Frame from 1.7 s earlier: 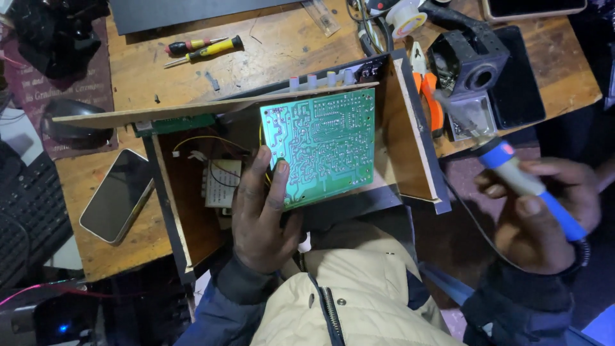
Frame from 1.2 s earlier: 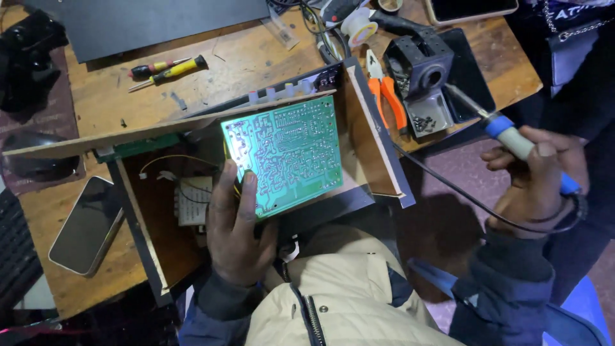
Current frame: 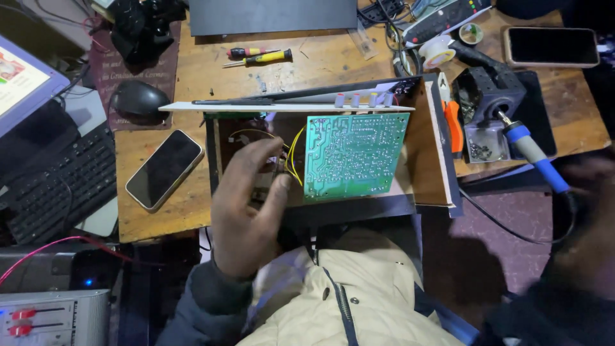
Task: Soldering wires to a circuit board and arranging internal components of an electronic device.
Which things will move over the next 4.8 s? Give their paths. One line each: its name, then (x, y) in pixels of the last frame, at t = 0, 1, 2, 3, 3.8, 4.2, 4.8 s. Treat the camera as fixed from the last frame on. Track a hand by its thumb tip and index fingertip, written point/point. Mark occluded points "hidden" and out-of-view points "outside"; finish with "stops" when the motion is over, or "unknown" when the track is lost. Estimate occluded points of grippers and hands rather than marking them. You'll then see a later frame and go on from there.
white front panel with attached green circuit board: (351, 149) (310, 165) (332, 234) (352, 215) (345, 210) (344, 211) (333, 192)
left hand: (285, 175)/(280, 143) (262, 181)/(279, 163) (280, 266)/(290, 233) (288, 240)/(323, 220) (302, 240)/(324, 223) (274, 227)/(319, 205) (291, 224)/(320, 204)
right hand: (558, 165)/(567, 144) (435, 154)/(431, 127) (417, 285)/(387, 238) (437, 282)/(405, 226) (445, 266)/(382, 203) (387, 271)/(357, 216) (390, 210)/(361, 190)

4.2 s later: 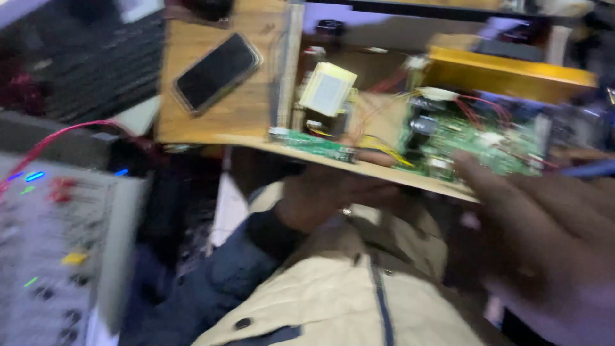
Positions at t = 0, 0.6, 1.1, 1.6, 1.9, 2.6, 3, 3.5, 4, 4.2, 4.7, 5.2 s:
white front panel with attached green circuit board: (423, 159) (402, 134) (409, 131) (403, 137) (406, 145) (435, 142) (440, 141) (424, 141) (431, 140) stops
yellow transformer with white label: (327, 91) (327, 91) (327, 91) (327, 91) (327, 91) (327, 91) (327, 91) (327, 91) (334, 103) (334, 89) (327, 93) (331, 86)
left hand: (332, 162)/(381, 151) (353, 162)/(385, 150) (386, 160)/(417, 154) (380, 162)/(412, 150) (383, 172)/(413, 155) (381, 164)/(413, 156) (383, 164)/(403, 160) (343, 213)/(358, 202) (352, 115)/(370, 93) (306, 86)/(335, 76) (322, 149)/(336, 132) (356, 133)/(329, 138)
right hand: (472, 229)/(461, 160) (491, 166)/(475, 132) (523, 157)/(495, 117) (537, 164)/(490, 125) (533, 172)/(498, 135) (528, 180)/(476, 144) (535, 208)/(464, 143) (468, 195)/(436, 150) (520, 135)/(509, 125) (537, 135)/(525, 125) (544, 136)/(530, 128) (530, 117)/(519, 106)

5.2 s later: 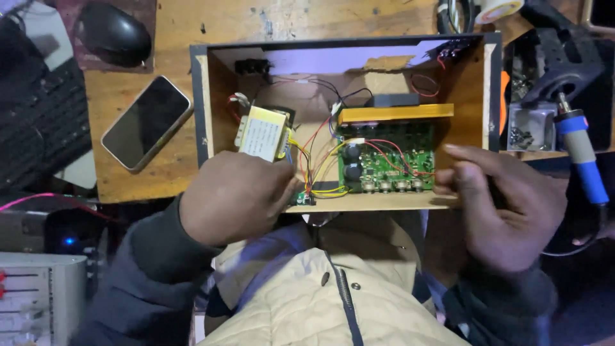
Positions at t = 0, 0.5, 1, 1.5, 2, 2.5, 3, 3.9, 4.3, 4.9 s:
white front panel with attached green circuit board: (380, 175) (380, 175) (380, 175) (380, 175) (380, 175) (380, 175) (367, 171) (379, 140) stops
red and yellow wires with white tape: (355, 141) (372, 153) (405, 142) (386, 192) (371, 169) (369, 149) (404, 192) (280, 208) (286, 200) (295, 194)
left hand: (296, 181)/(271, 188) (279, 151)/(277, 165) (229, 166)/(245, 152) (251, 192)/(259, 171) (337, 208)/(337, 159) (337, 170)/(349, 162) (335, 185)/(335, 158) (232, 197)/(254, 192) (238, 198)/(260, 193) (243, 195)/(251, 191)
right hand: (460, 161)/(450, 146) (396, 162)/(388, 117) (415, 151)/(420, 148) (431, 208)/(428, 189) (412, 162)/(401, 156) (399, 153)/(380, 137) (403, 178)/(362, 120) (311, 219)/(295, 179) (316, 206)/(300, 178) (318, 205)/(301, 183)

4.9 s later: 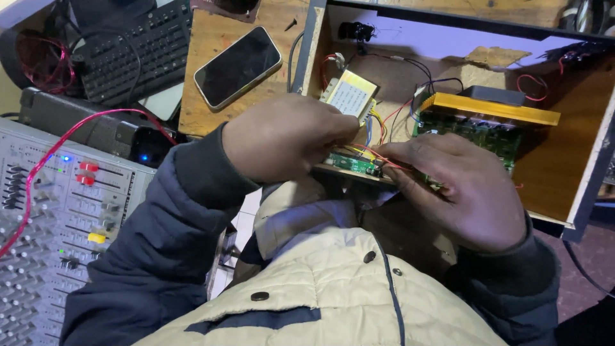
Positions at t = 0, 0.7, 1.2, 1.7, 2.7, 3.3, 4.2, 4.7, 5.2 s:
red and yellow wires with white tape: (375, 157) (374, 160) (360, 168) (366, 167) (361, 166) (361, 165) (359, 170) stops
left hand: (318, 149)/(328, 146) (320, 153)/(333, 152) (318, 153)/(332, 151) (317, 149)/(325, 155) (324, 158)/(324, 154) (314, 148)/(323, 154) (309, 151)/(321, 160) (301, 148)/(320, 161) (305, 145)/(320, 158)
right hand: (394, 174)/(380, 149) (394, 172)/(378, 150) (385, 197)/(370, 168) (381, 193)/(373, 164) (378, 194)/(370, 165) stops

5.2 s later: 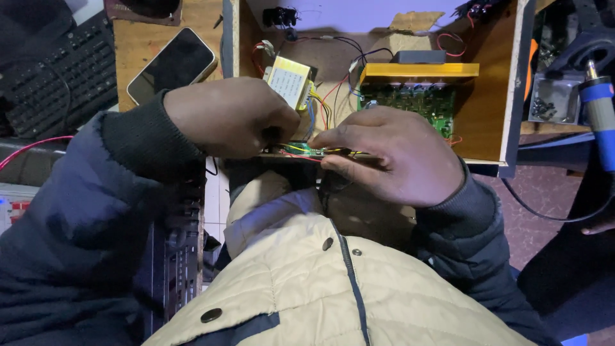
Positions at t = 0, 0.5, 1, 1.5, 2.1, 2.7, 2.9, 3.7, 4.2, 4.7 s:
white front panel with attached green circuit board: (408, 102) (408, 102) (408, 102) (408, 102) (408, 102) (408, 102) (408, 102) (408, 102) (408, 102) (394, 121)
red and yellow wires with white tape: (306, 152) (306, 153) (304, 154) (302, 155) (299, 157) (304, 151) (303, 151) (303, 154) (316, 78) (316, 78)
left hand: (252, 135)/(270, 146) (263, 141)/(283, 146) (259, 139)/(271, 146) (257, 139)/(273, 148) (260, 141)/(273, 151) (271, 141)/(277, 143) (263, 138)/(275, 143) (260, 126)/(276, 141) (213, 89)/(233, 79) (242, 118)/(230, 73)
right hand: (324, 165)/(315, 145) (325, 163)/(316, 143) (326, 164)/(316, 145) (322, 163)/(313, 144) (322, 163)/(314, 144) (323, 163)/(315, 143) (324, 157)/(314, 139) (325, 150)/(315, 137) (438, 114)/(423, 112) (518, 106)/(530, 71)

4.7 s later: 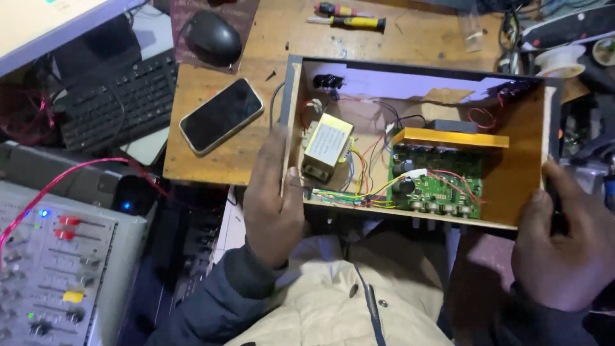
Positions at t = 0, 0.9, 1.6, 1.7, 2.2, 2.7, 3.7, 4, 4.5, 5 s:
white front panel with attached green circuit board: (428, 190) (421, 167) stops
open wooden amplifier case: (418, 144) (406, 110) (402, 110) (401, 111) (410, 121) stops
yellow transformer with white label: (327, 142) (319, 116) (322, 115) (321, 116) (320, 122) (320, 122) (320, 122) (320, 122) (320, 122) hidden
transformer leads with white ends: (314, 106) (314, 106) (314, 106) (314, 106) (311, 100) (308, 93) (267, 67) (277, 60) (294, 91) hidden
left hand: (288, 171)/(285, 132) (290, 142)/(300, 113) (301, 132)/(300, 110) (305, 133)/(300, 111) (317, 129)/(328, 102) (337, 139)/(339, 134) (305, 54)/(307, 43) (297, 51)/(301, 39) (313, 82)/(334, 71) (339, 114)/(378, 98)
right hand: (546, 192)/(557, 163) (362, 138)/(361, 122) (381, 125)/(364, 104) (404, 120)/(377, 93) (467, 183)/(439, 176) (472, 184)/(444, 171) (474, 191)/(444, 173) stops

